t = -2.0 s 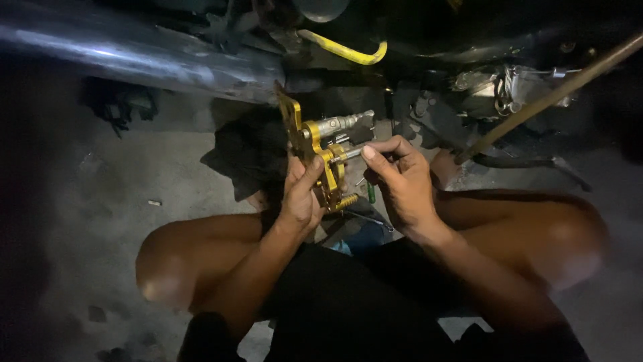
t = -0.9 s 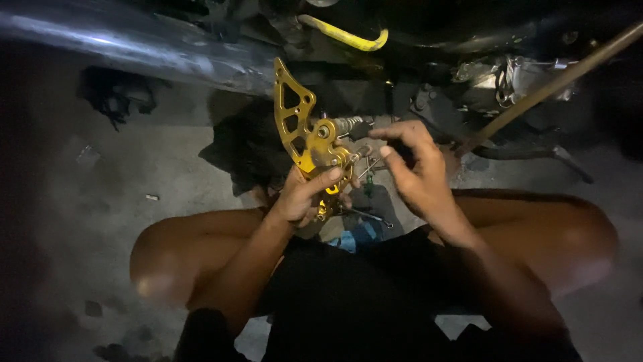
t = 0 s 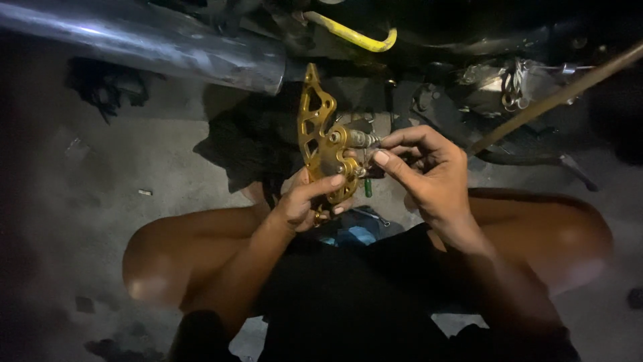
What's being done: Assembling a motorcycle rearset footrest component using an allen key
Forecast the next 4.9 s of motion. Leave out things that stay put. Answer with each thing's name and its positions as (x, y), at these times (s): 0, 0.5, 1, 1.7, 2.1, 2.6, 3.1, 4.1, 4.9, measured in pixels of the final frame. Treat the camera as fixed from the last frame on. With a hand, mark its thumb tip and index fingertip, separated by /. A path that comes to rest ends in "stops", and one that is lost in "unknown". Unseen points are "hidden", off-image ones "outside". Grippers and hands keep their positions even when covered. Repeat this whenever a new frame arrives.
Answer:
left hand: (341, 176)/(350, 160) (333, 170)/(341, 159) (341, 175)/(346, 157) (345, 178)/(347, 170) (344, 172)/(346, 167) (344, 168)/(343, 164) (343, 169)/(341, 166) (355, 181)/(352, 176) (345, 161)/(340, 159)
right hand: (378, 154)/(387, 139) (369, 156)/(384, 138) (370, 160)/(359, 155) (366, 161)/(360, 164) (367, 160)/(369, 152) (378, 151)/(373, 141) (375, 156)/(371, 151) (372, 159)/(373, 154) (359, 170)/(362, 151)

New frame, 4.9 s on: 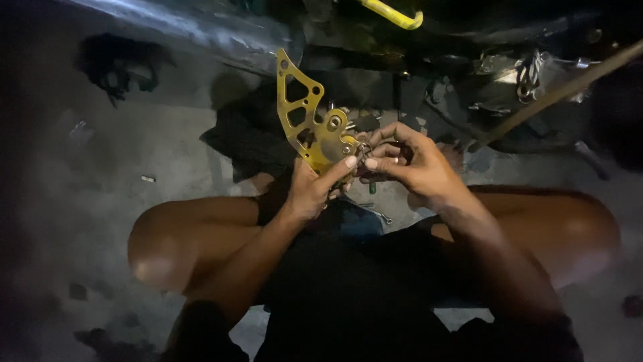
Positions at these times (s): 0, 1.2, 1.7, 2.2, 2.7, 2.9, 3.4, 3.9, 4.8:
gold motorcycle rearset footrest assembly: (328, 141) (327, 138) (337, 148) (334, 142) (339, 144) (339, 146) (337, 141) (345, 146) (352, 173)
left hand: (353, 153)/(348, 151) (356, 147)/(345, 146) (363, 172)/(353, 163) (356, 163)/(342, 158) (360, 167)/(346, 155) (360, 166)/(344, 159) (359, 165)/(349, 155) (357, 159)/(345, 123) (353, 161)/(361, 158)
right hand: (365, 163)/(370, 144) (359, 159)/(359, 135) (373, 176)/(370, 163) (385, 171)/(371, 159) (380, 185)/(376, 165) (378, 183)/(374, 168) (374, 157)/(369, 172) (367, 158)/(371, 177) (361, 174)/(371, 151)

